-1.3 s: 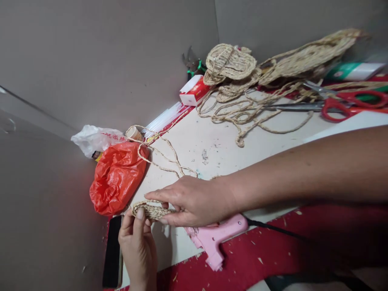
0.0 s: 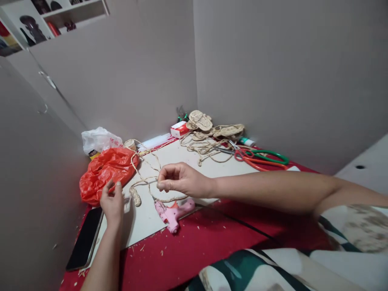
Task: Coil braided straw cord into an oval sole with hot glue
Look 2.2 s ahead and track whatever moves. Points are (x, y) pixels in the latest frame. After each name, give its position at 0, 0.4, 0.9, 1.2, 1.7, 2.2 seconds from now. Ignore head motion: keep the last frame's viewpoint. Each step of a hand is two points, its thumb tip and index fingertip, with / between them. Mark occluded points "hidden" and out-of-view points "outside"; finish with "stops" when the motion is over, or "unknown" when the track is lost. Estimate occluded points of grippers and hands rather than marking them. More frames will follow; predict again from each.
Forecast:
pink hot glue gun: (172, 214) (172, 214) (172, 214) (172, 214) (167, 215) (186, 164)
left hand: (120, 183)/(115, 182) (106, 185)/(110, 190) (119, 187)/(120, 187) (121, 187)/(121, 188) (141, 190)/(133, 192) (139, 190)/(134, 188)
right hand: (157, 189)/(163, 188) (185, 227)/(194, 226) (209, 248)/(214, 246) (194, 228)/(203, 230) (182, 221)/(169, 210) (183, 182)/(176, 177)

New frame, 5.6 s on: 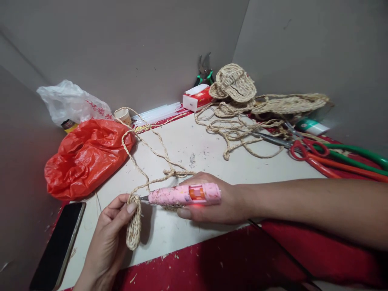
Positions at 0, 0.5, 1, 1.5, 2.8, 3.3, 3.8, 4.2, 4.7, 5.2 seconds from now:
small oval straw sole with trailing braided cord: (134, 221) (135, 222) (135, 222) (137, 223) (112, 222) (112, 220) (110, 230) (118, 190) (131, 151) (133, 154)
pink hot glue gun: (183, 196) (183, 198) (184, 201) (185, 205) (180, 225) stops
left hand: (138, 205)/(135, 203) (137, 205)/(136, 203) (137, 205)/(137, 204) (138, 205)/(137, 204) (117, 216)/(109, 214) (118, 216)/(106, 207) (109, 208)/(97, 201) (105, 170)/(89, 163) (114, 129)/(94, 122) (119, 133)/(88, 120)

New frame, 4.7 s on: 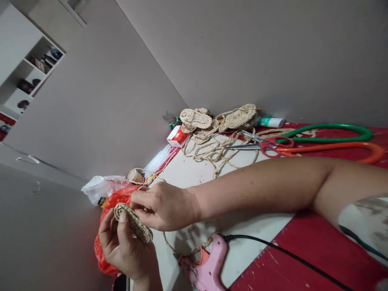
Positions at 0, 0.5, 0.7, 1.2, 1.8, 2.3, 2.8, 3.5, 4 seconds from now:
small oval straw sole with trailing braided cord: (133, 223) (136, 224) (136, 218) (131, 210) (129, 206) (132, 207) (136, 207) stops
left hand: (122, 213)/(114, 213) (125, 215)/(111, 215) (126, 214)/(112, 214) (121, 211)/(110, 205) (130, 204)/(125, 200) (133, 203)/(127, 199) (137, 203)/(133, 200) (139, 199)/(136, 197) (138, 200)/(134, 200)
right hand: (140, 212)/(139, 214) (140, 214)/(147, 216) (141, 223)/(147, 220) (140, 215)/(130, 209) (140, 205)/(138, 209) (141, 203)/(139, 209) (143, 205)/(151, 210) (147, 202)/(148, 209) (147, 199)/(145, 202)

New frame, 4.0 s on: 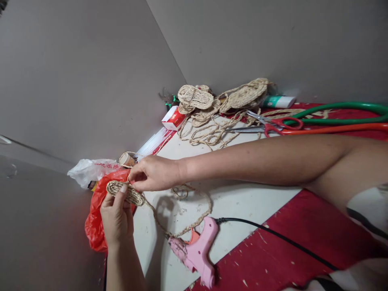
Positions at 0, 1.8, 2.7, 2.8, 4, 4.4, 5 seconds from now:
small oval straw sole with trailing braided cord: (125, 192) (140, 238) (149, 239) (150, 240) (154, 241) (152, 240) (148, 239)
pink hot glue gun: (197, 252) (104, 70) (160, 220) stops
left hand: (126, 185)/(122, 185) (140, 241)/(138, 240) (145, 238)/(144, 236) (146, 237)/(144, 236) (151, 239)/(149, 232) (148, 238)/(146, 233) (145, 237)/(144, 233)
right hand: (136, 184)/(135, 187) (108, 57)/(104, 87) (166, 237)/(172, 226) (166, 234)/(173, 223) (166, 235)/(173, 224) (165, 234)/(174, 224) (166, 238)/(172, 227)

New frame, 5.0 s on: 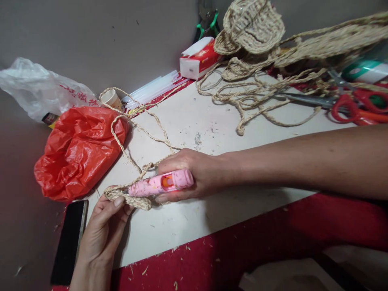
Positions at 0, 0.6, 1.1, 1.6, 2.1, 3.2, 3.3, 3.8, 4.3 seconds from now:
small oval straw sole with trailing braided cord: (128, 198) (124, 197) (120, 196) (117, 195) (114, 195) (97, 195) (92, 197) (75, 220) (90, 218)
pink hot glue gun: (160, 184) (162, 184) (161, 183) (162, 185) (162, 185) (176, 221) (180, 230) (194, 246) (194, 246)
left hand: (125, 196)/(122, 191) (120, 197)/(117, 191) (118, 197)/(113, 194) (114, 197)/(110, 190) (110, 195)/(106, 191) (92, 199)/(84, 201) (87, 200)/(80, 203) (71, 221)/(65, 215) (93, 217)/(85, 210)
right hand: (161, 204)/(168, 191) (162, 204)/(171, 190) (162, 203)/(172, 188) (161, 205)/(174, 190) (161, 205)/(172, 188) (180, 218)/(184, 210) (187, 219)/(186, 215) (112, 230)/(82, 220) (104, 214)/(92, 213)

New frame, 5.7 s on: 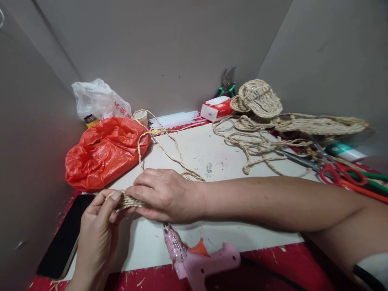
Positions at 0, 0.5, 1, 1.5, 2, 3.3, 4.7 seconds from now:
small oval straw sole with trailing braided cord: (129, 200) (132, 196) (130, 199) (127, 200) (124, 199) (128, 198) (111, 211)
left hand: (121, 192)/(120, 197) (118, 196)/(120, 185) (127, 207)/(113, 189) (124, 201)/(104, 179) (123, 201)/(107, 182) (122, 196)/(113, 182) (126, 211)/(109, 193)
right hand: (139, 211)/(129, 195) (140, 204)/(132, 190) (139, 206)/(131, 191) (137, 211)/(127, 189) (139, 194)/(136, 194) (140, 208)/(138, 192) (139, 215)/(129, 193)

